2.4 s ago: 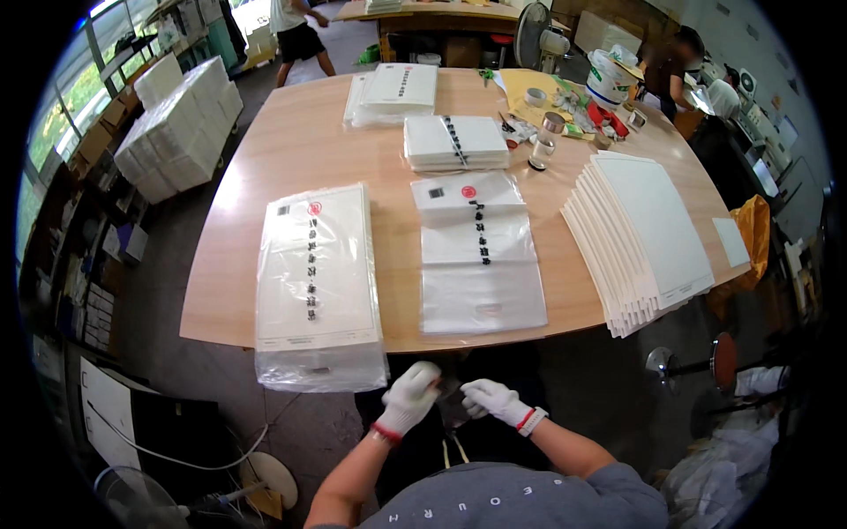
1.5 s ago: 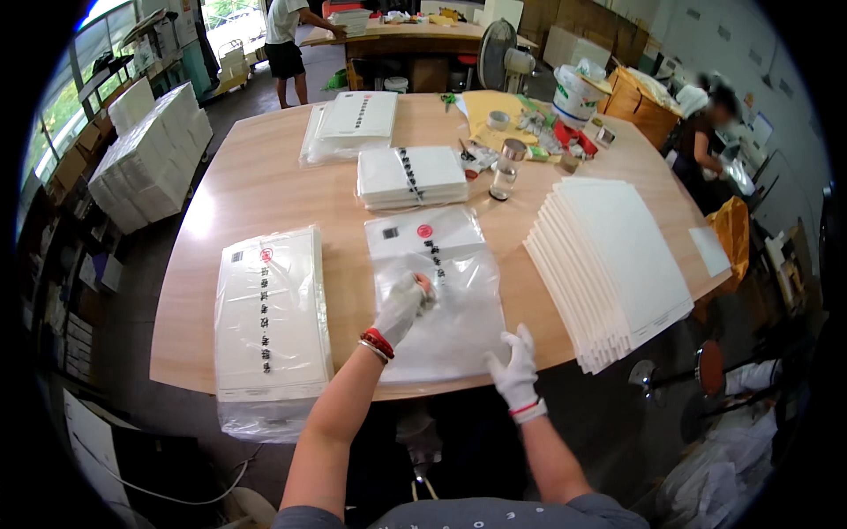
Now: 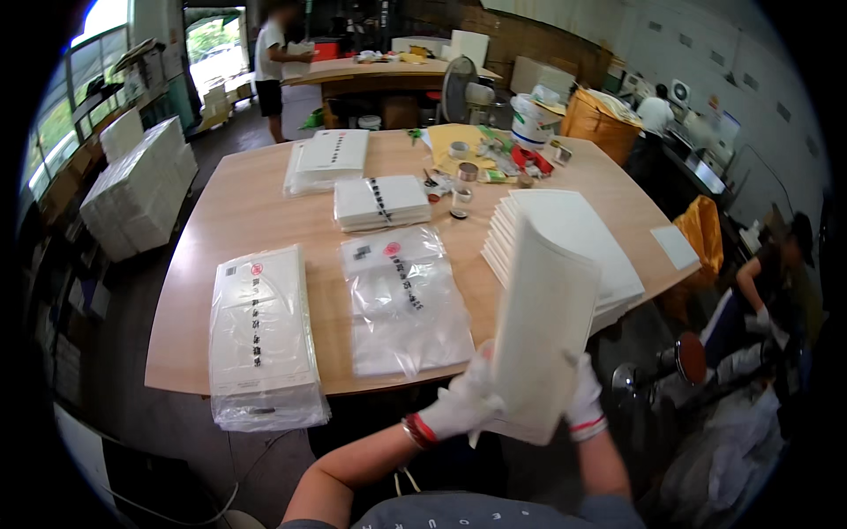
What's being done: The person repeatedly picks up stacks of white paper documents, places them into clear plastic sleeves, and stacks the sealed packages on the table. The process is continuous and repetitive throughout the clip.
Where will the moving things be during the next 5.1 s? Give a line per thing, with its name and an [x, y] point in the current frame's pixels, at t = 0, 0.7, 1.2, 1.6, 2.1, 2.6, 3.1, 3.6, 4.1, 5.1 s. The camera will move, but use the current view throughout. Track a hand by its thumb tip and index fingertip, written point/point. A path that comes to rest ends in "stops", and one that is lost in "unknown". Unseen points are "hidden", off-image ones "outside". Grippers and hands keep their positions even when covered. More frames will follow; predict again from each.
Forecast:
white paper document stack: [543, 331] [470, 367] [426, 379] [417, 405] [415, 411] [413, 394] [255, 319] stops
clear printed plastic sleeve: [405, 302] [398, 294] [402, 290] [406, 315] [414, 410] [412, 399] [254, 326] [260, 331] stops
left hand: [503, 402]/[493, 357] [457, 308]/[461, 296] [400, 336]/[402, 321] [365, 389]/[359, 385] [379, 507]/[383, 486] [402, 476]/[402, 473] [216, 396]/[219, 395] [408, 392]/[405, 381] [415, 330]/[414, 329] [413, 325]/[406, 295]
right hand: [572, 361]/[555, 354] [494, 389]/[494, 375] [458, 326]/[471, 304] [468, 375]/[480, 344] [476, 491]/[485, 461] [496, 443]/[485, 436] [311, 399]/[308, 402] [432, 418]/[427, 417] [428, 342]/[422, 340] [563, 310]/[577, 284]

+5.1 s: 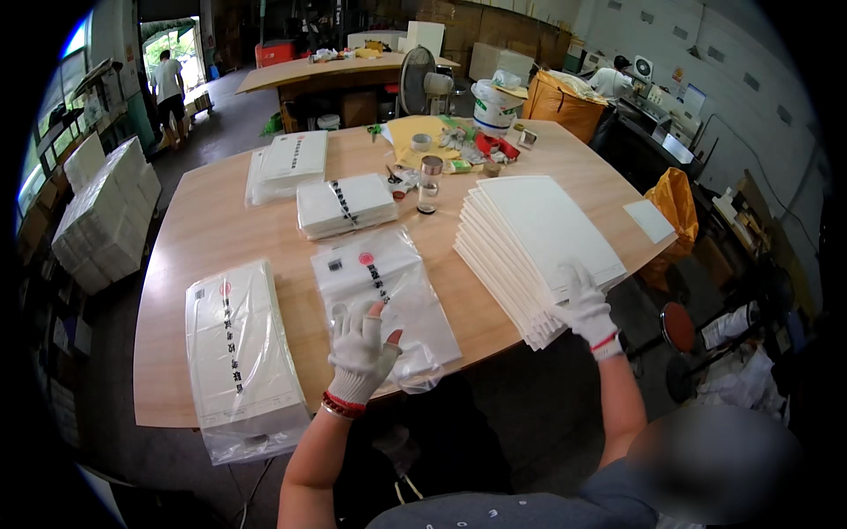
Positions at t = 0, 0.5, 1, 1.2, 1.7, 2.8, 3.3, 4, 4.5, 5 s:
white paper document stack: [556, 233] [539, 283] [508, 324] [502, 334] [423, 379] [409, 417] [397, 394] [235, 341] stops
clear printed plastic sleeve: [385, 307] [385, 307] [385, 307] [385, 307] [389, 306] [409, 417] [401, 401] [237, 352] stops
left hand: [394, 335]/[382, 305] [494, 353]/[499, 348] [493, 427]/[484, 386] [431, 374]/[419, 339] [450, 377]/[444, 345] [392, 515]/[392, 500] [388, 494]/[387, 494] [269, 463]/[269, 458] [400, 341]/[394, 339] [362, 298]/[365, 301]
right hand: [548, 302]/[559, 274] [524, 354]/[531, 346] [513, 382]/[507, 367] [500, 394]/[507, 378] [464, 374]/[478, 348] [489, 485]/[480, 469] [468, 443]/[456, 439] [347, 439]/[343, 438] [439, 410]/[433, 407] [436, 347]/[445, 339]

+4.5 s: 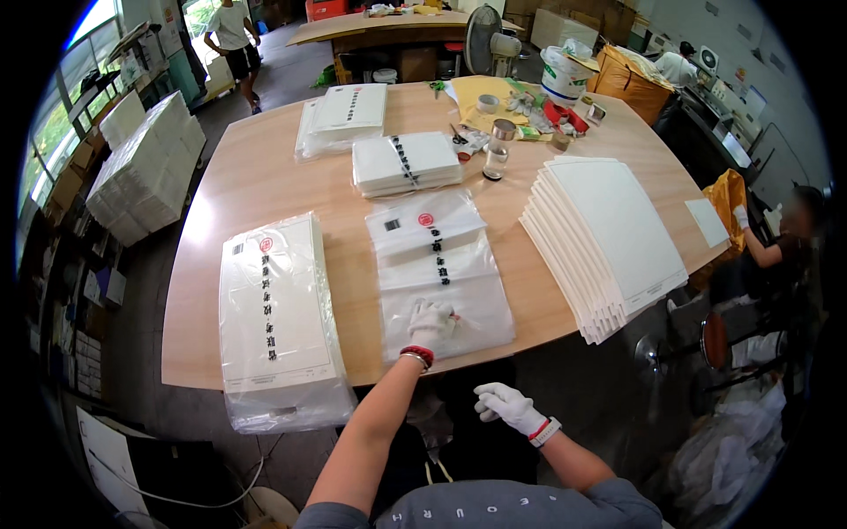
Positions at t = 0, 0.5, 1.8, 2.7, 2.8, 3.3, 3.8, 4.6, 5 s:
white paper document stack: [622, 227] [622, 227] [603, 316] [513, 378] [506, 356] [452, 366] [449, 399] [398, 375] [278, 298]
clear printed plastic sleeve: [439, 274] [442, 272] [448, 295] [444, 295] [470, 299] [439, 277] [449, 391] [401, 387] [278, 310]
left hand: [455, 316]/[449, 313] [422, 267]/[424, 271] [561, 363]/[562, 357] [504, 342]/[504, 315] [531, 375]/[533, 349] [401, 338]/[398, 324] [412, 475]/[407, 456] [379, 492]/[391, 493] [235, 393]/[236, 387]
right hand: [485, 395]/[478, 390] [493, 328]/[503, 320] [586, 398]/[588, 387] [530, 401]/[534, 384] [517, 394]/[524, 373] [507, 328]/[517, 302] [514, 459]/[520, 432] [474, 422]/[460, 410] [338, 394]/[336, 395]

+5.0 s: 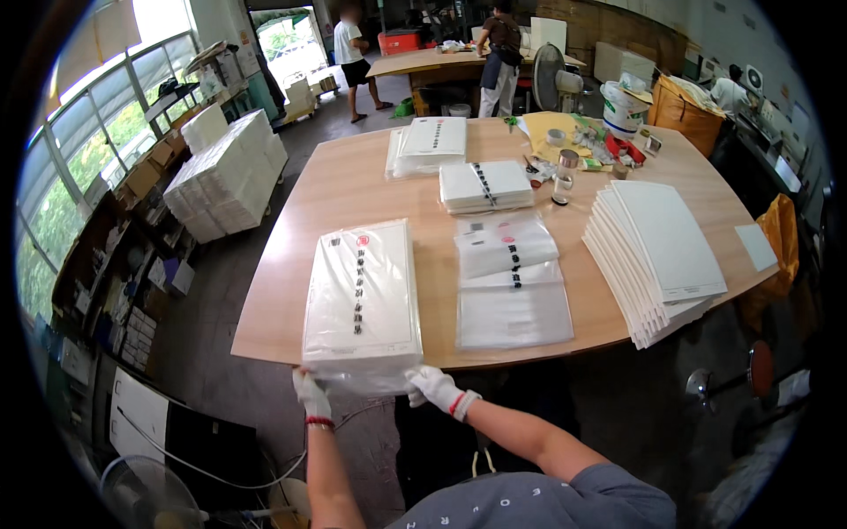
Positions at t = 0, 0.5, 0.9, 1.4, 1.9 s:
left hand: [304, 374]/[306, 369] [512, 335]/[509, 329] [516, 308]/[511, 308] [520, 272]/[520, 270] [524, 296]/[520, 268]
right hand: [405, 377]/[402, 380] [526, 396]/[521, 392] [528, 328]/[522, 327] [515, 314]/[522, 304] [626, 308]/[636, 282]

